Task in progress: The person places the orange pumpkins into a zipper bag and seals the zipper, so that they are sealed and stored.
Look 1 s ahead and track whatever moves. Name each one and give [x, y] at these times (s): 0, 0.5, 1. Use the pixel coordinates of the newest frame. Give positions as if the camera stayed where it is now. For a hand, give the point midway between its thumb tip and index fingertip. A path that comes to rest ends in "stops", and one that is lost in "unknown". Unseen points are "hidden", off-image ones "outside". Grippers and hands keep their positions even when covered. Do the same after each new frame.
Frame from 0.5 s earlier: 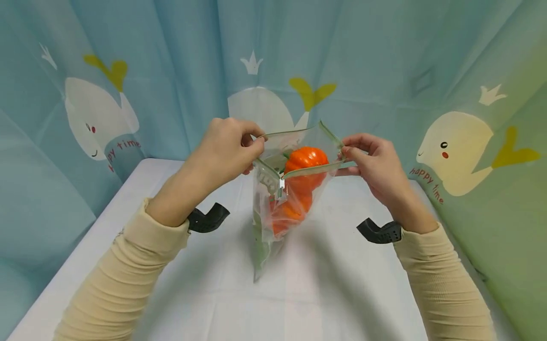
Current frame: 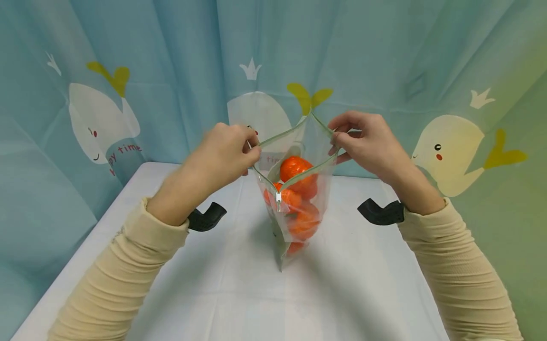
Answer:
clear zipper bag with green dinosaur print: [292, 194] [285, 203] hidden
small orange pumpkin: [297, 175] [289, 185] hidden

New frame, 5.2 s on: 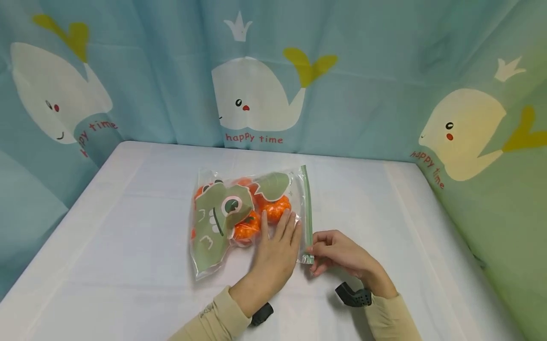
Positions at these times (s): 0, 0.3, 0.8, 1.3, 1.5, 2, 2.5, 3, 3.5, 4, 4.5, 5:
clear zipper bag with green dinosaur print: [250, 219] [251, 219] [250, 219] [251, 219] [250, 219] [250, 219] [249, 219] [252, 221] [256, 226] [255, 229] [255, 233] [256, 235]
small orange pumpkin: [273, 207] [273, 207] [273, 207] [273, 207] [273, 207] [273, 207] [273, 207] [275, 210] [281, 218] [281, 221] [282, 225] [283, 227]
left hand: [297, 237] [299, 237] [300, 239] [304, 241] [304, 241] [301, 239] [302, 238] [306, 246] [311, 260] unknown
right hand: [309, 255] [312, 259] [313, 252] [312, 259] [311, 261] [312, 257] [312, 252] [314, 249] [317, 242] [318, 238] [318, 236] [320, 234]

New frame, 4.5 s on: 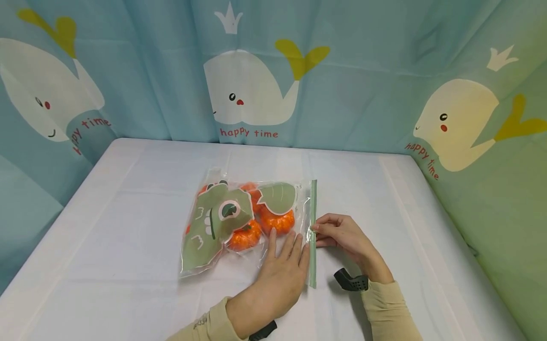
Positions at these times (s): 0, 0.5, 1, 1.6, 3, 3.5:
clear zipper bag with green dinosaur print: [250, 227] [251, 229] [254, 239] [261, 249] [261, 237] hidden
small orange pumpkin: [277, 219] [278, 221] [282, 230] [289, 243] [288, 224] hidden
left hand: [305, 264] [306, 266] [312, 279] [323, 295] [317, 268] unknown
right hand: [313, 229] [314, 227] [321, 221] [334, 216] [338, 212] unknown

